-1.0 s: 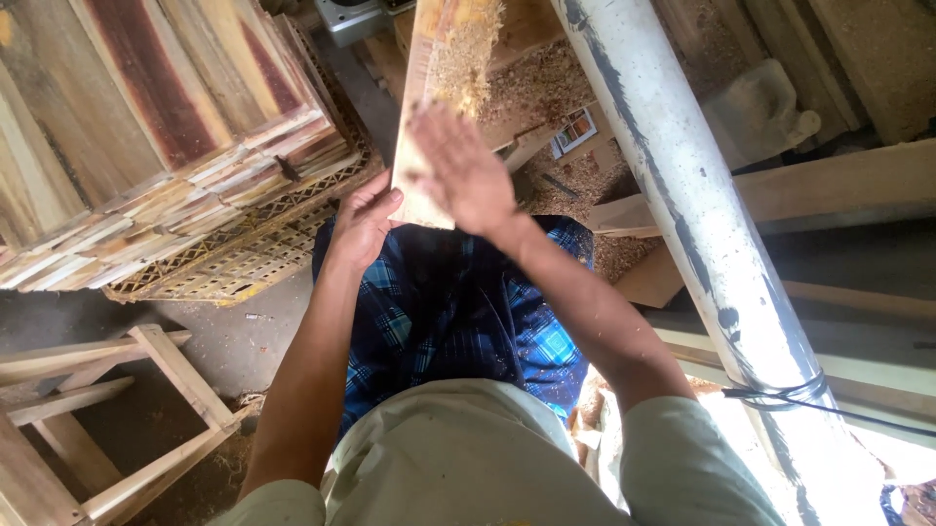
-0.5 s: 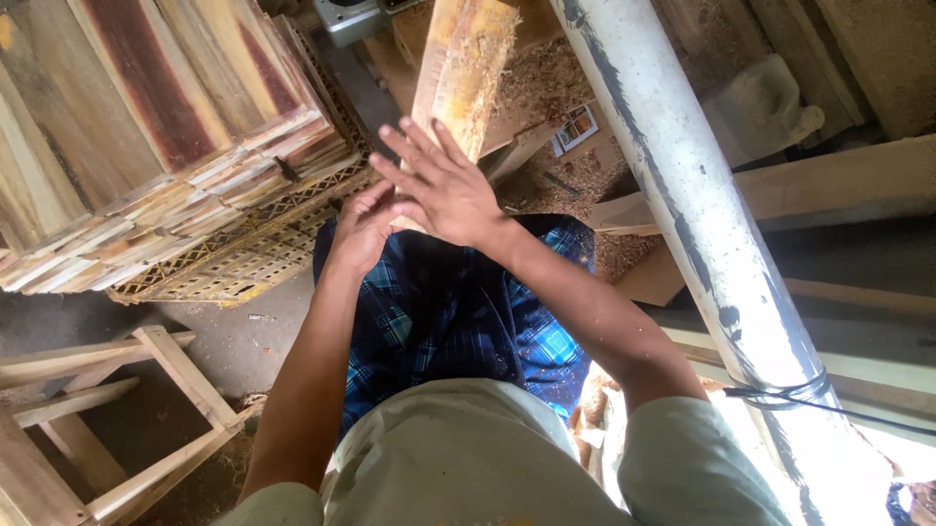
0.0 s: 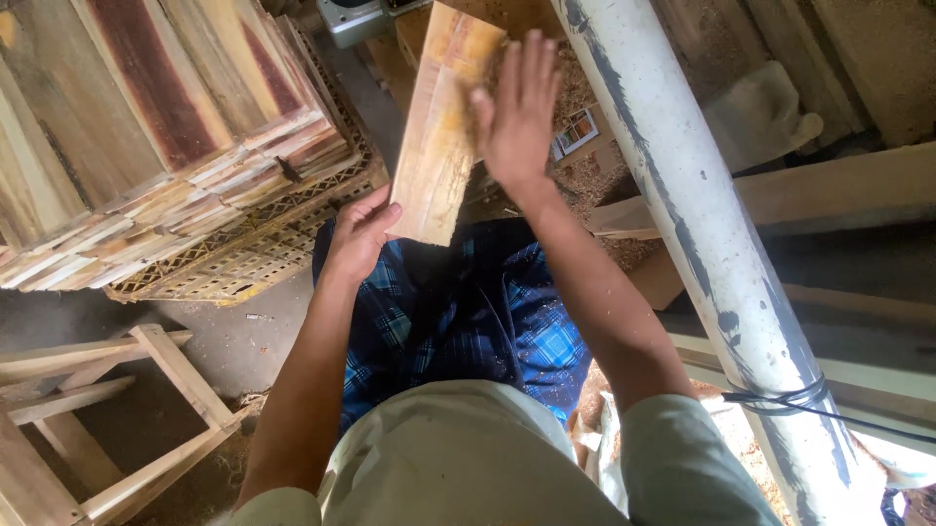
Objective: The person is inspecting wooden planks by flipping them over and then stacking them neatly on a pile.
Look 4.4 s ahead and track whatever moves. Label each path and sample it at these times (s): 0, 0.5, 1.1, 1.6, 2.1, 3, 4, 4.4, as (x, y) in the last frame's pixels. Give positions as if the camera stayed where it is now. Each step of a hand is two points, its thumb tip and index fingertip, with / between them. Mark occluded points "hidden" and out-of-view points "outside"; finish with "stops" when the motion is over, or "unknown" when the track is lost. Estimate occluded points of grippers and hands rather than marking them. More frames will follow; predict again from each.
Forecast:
light wooden plank with rough yellowish edge: (445, 124) (445, 129) (445, 107) (423, 94) (303, 107) (16, 217) (25, 191) (25, 191)
left hand: (401, 206)/(399, 177) (393, 213)/(393, 184) (397, 194)/(398, 165) (399, 183)/(386, 143) (325, 222)/(284, 185) (48, 276)/(13, 263) (27, 235)/outside (35, 231)/outside
right hand: (472, 95)/(505, 49) (522, 51)/(550, 23) (501, 102)/(524, 65) (444, 198)/(446, 166) (357, 208)/(355, 174) (87, 257)/(88, 221) (69, 223)/(41, 183) (71, 223)/(50, 179)

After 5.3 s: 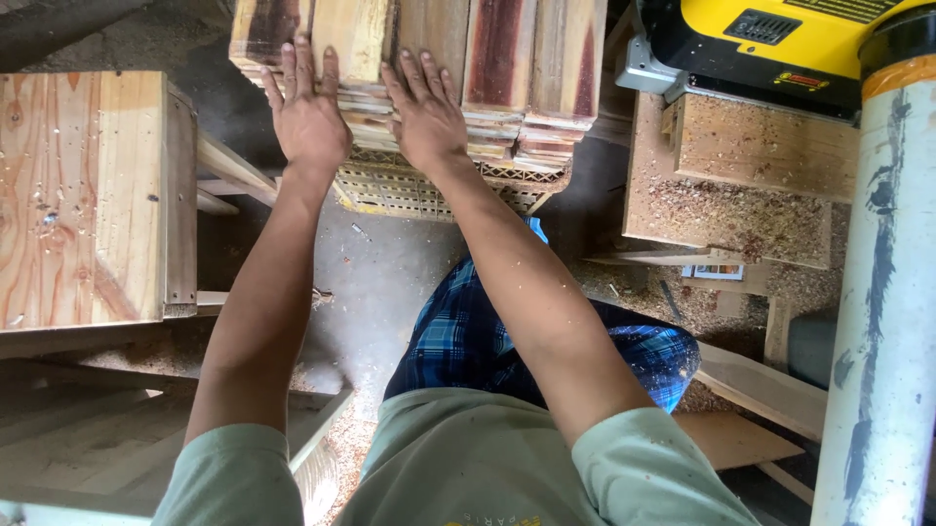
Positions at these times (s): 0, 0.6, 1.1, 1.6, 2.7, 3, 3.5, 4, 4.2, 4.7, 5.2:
left hand: (332, 117)/(328, 45) (502, 113)/(527, 65) (645, 174)/(699, 134) (638, 183)/(693, 157) (631, 128)/(682, 97) (614, 137)/(658, 105) (640, 156)/(690, 131) (643, 171)/(691, 141) stops
right hand: (398, 121)/(384, 60) (538, 139)/(552, 85) (678, 199)/(719, 159) (766, 169)/(810, 165) (711, 122)/(731, 89) (671, 118)/(702, 95) (694, 154)/(729, 133) (682, 195)/(714, 147) (690, 198)/(710, 149) (687, 191)/(707, 147) (687, 190)/(708, 145)

